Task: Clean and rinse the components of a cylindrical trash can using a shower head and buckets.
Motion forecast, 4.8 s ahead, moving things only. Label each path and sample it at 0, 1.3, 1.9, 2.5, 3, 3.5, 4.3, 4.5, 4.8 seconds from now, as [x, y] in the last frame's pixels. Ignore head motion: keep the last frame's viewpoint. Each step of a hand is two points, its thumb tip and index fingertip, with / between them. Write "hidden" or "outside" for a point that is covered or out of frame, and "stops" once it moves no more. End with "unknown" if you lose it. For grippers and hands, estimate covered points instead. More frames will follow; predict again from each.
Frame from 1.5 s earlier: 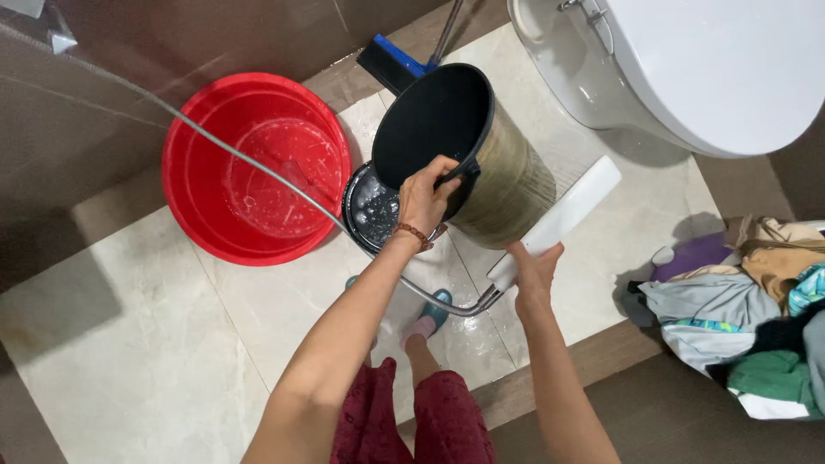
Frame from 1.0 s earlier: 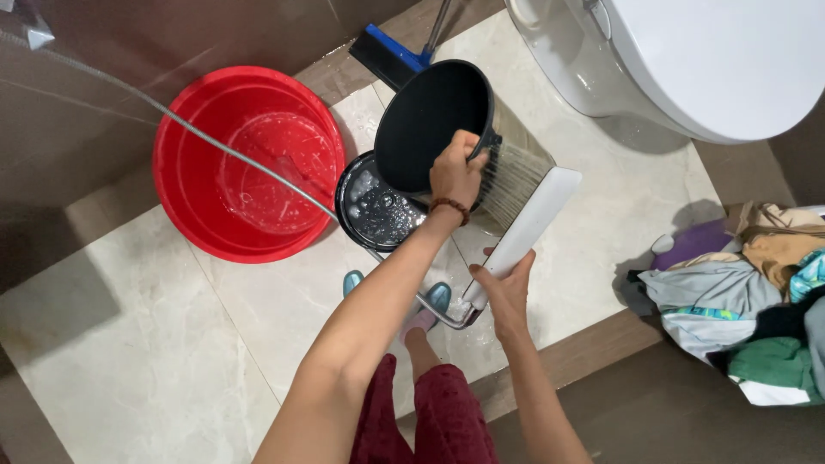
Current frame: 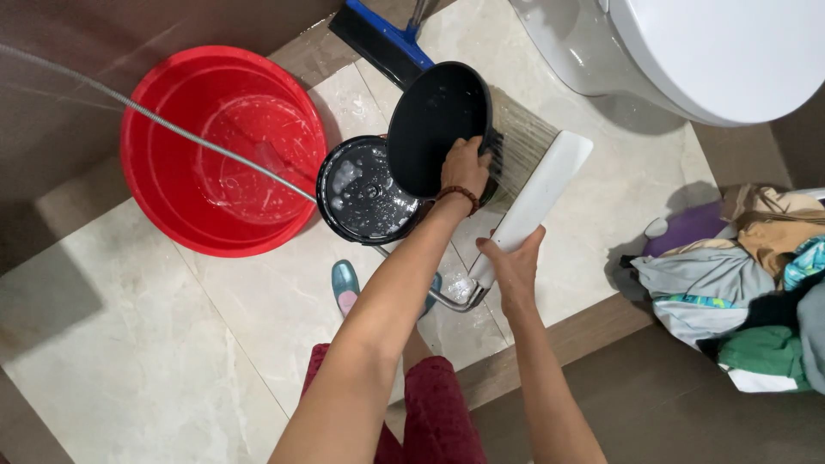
wood-patterned cylindrical trash can: [458, 133] [450, 111] [198, 281] [33, 368] [34, 290] [33, 241] [0, 374] outside outside
white handheld shower head: [534, 206] [533, 211] [317, 261] [164, 295] outside outside [53, 309] [58, 320] [75, 321]
left hand: [485, 157]/[480, 135] [473, 126]/[467, 117] [193, 287]/[196, 279] outside outside outside outside outside outside
right hand: [478, 242]/[517, 222] [469, 253]/[512, 228] [322, 335]/[329, 269] [183, 354]/[194, 299] [29, 367]/[25, 302] [5, 373]/[1, 312] [98, 363]/[91, 311] [102, 374]/[93, 321] [119, 376]/[115, 323]

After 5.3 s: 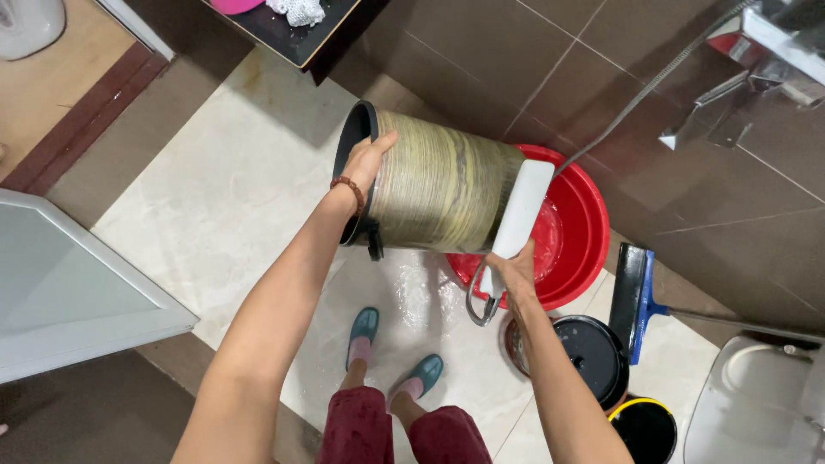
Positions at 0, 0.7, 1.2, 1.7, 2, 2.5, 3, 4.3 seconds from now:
wood-patterned cylindrical trash can: [428, 183] [552, 208] [602, 205] [596, 179] [562, 188] [560, 173] [566, 162] [524, 155]
white handheld shower head: [520, 219] [613, 241] [633, 215] [706, 243] [688, 252] [631, 229] [572, 170] [662, 251]
left hand: [392, 133]/[397, 137] [510, 204]/[516, 190] [563, 218]/[572, 202] [537, 199]/[550, 183] [556, 121]/[550, 137] [540, 107]/[537, 114] [532, 165]/[539, 161] [447, 98]/[452, 102]
right hand: [487, 258]/[511, 238] [566, 277]/[611, 258] [597, 268]/[657, 237] [651, 261]/[688, 257] [630, 261]/[672, 259] [573, 258]/[641, 248] [538, 224]/[603, 190] [610, 276]/[652, 246]

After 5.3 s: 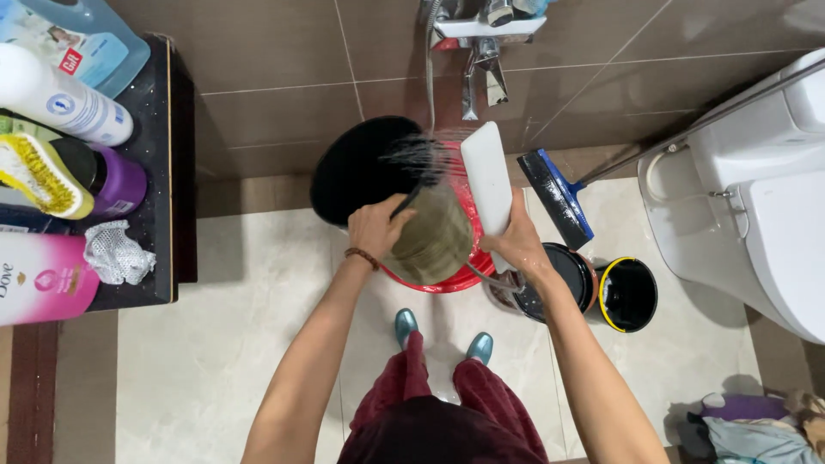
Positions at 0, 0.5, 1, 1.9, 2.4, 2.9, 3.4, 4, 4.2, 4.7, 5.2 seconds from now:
wood-patterned cylindrical trash can: [397, 196] [415, 185] [413, 177] [436, 194] [436, 204] [450, 194] [460, 198] [458, 189] [454, 192] [491, 157] [526, 166]
white handheld shower head: [489, 187] [480, 173] [504, 181] [536, 193] [457, 206] [530, 203] [538, 218] [515, 217] [511, 227] [536, 257] [558, 273]
chrome faucet lever: [495, 84] [495, 84] [495, 84] [495, 84] [495, 84] [495, 84] [490, 82] [485, 75] [483, 73] [488, 45] [488, 45]
left hand: [415, 211]/[406, 199] [411, 249]/[419, 248] [405, 242]/[409, 241] [427, 201]/[423, 189] [461, 171]/[457, 167] [484, 167]/[500, 133] [495, 132]/[498, 94] [485, 119]/[494, 90] [475, 116]/[491, 88] [483, 143]/[498, 93] [514, 161]/[532, 119]
right hand: [483, 242]/[499, 187] [478, 233]/[496, 172] [500, 236]/[519, 179] [523, 234]/[557, 190] [478, 257]/[498, 194] [514, 232]/[553, 198] [528, 234]/[569, 201] [524, 234]/[558, 199] [525, 240]/[558, 206] [544, 251]/[579, 242] [557, 249]/[584, 261]

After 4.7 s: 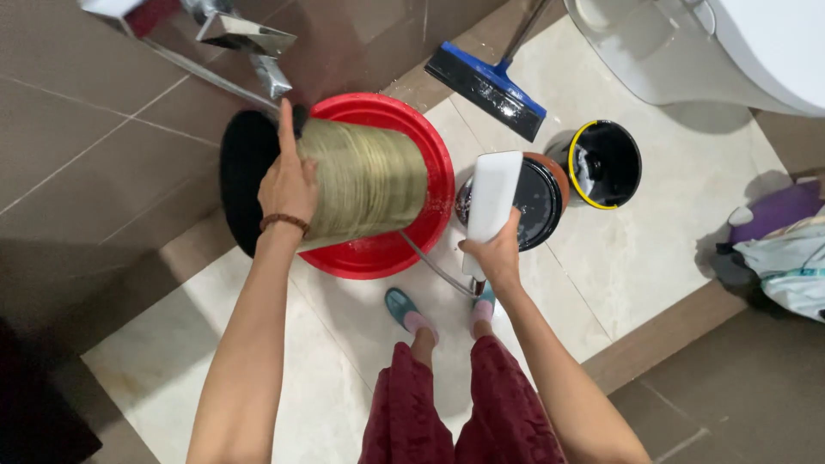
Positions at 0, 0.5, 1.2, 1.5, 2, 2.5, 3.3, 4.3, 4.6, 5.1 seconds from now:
wood-patterned cylindrical trash can: [327, 180] [352, 193] [385, 152] [391, 163] [393, 170] [387, 205] [302, 276] [87, 201] [160, 157] [227, 130]
white handheld shower head: [491, 206] [536, 184] [520, 189] [514, 192] [518, 181] [519, 208] stops
left hand: [312, 166]/[279, 105] [340, 189]/[315, 137] [383, 168]/[370, 120] [391, 174]/[379, 129] [404, 185]/[391, 153] [409, 278]/[423, 273] [328, 343]/[347, 330] [169, 344]/[46, 365] [210, 321]/[86, 327] [245, 289]/[121, 278]
right hand: [461, 244]/[501, 207] [502, 196]/[543, 190] [495, 199]/[532, 190] [496, 202]/[524, 192] [509, 187]/[534, 186] [464, 197]/[456, 183] [365, 282]/[357, 245] [293, 206]/[293, 216] [310, 182]/[288, 189] [352, 168]/[336, 164]

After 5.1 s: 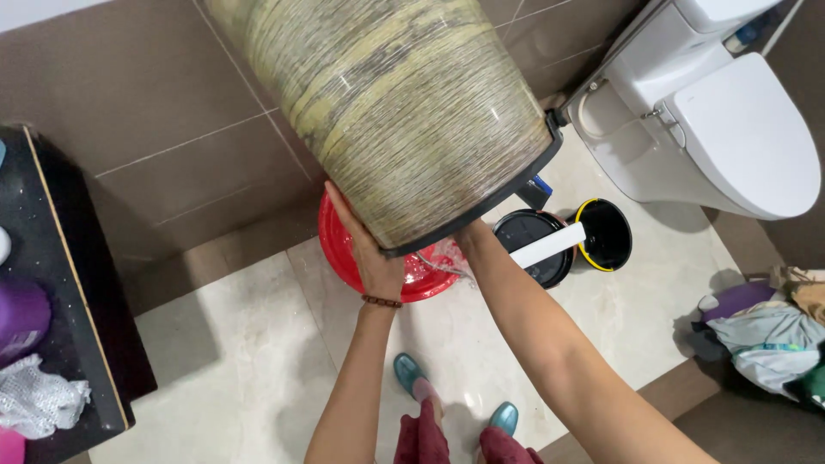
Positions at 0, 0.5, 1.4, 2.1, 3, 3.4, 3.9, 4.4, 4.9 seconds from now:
wood-patterned cylindrical trash can: [393, 110] [455, 111] outside outside outside outside outside outside outside
left hand: [410, 217]/[326, 186] [466, 235]/[393, 205] [646, 244]/[693, 195] outside/[823, 177] outside outside outside outside/[804, 4] [801, 40]/[768, 33]
right hand: [448, 171]/[430, 168] [522, 174]/[503, 168] [769, 263]/[741, 265] outside outside outside outside/[801, 108] outside/[790, 111] [822, 94]/[791, 109]

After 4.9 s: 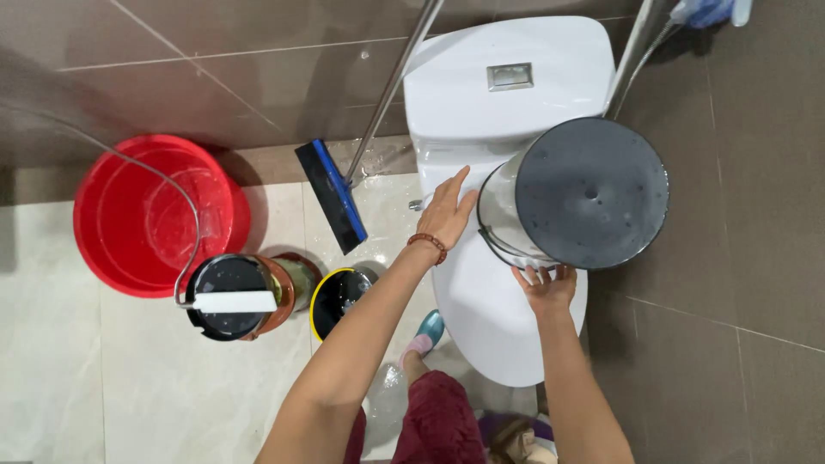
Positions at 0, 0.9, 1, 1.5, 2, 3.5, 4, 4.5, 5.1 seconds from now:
wood-patterned cylindrical trash can: [574, 200] [510, 206] [510, 206] [510, 206] [510, 206] hidden hidden hidden hidden
white handheld shower head: [235, 302] [235, 302] [235, 302] [235, 302] [235, 302] [235, 302] [239, 254] [228, 250] [223, 256]
round black trash can lid: [229, 298] [229, 298] [229, 298] [229, 298] [229, 298] [229, 298] [263, 259] [262, 260] [255, 254]
left hand: [474, 193]/[464, 168] [152, 348]/[156, 324] [99, 410]/[104, 385] outside outside [180, 240]/[186, 224] [219, 247]/[222, 235] [217, 244]/[222, 238] [207, 243]/[212, 236]
right hand: [572, 260]/[560, 260] [409, 239]/[395, 230] [360, 246]/[347, 241] [262, 273]/[254, 271] [164, 239]/[163, 234] [234, 275]/[254, 280] [254, 250]/[271, 267] [240, 250]/[271, 269] [237, 257]/[267, 267]

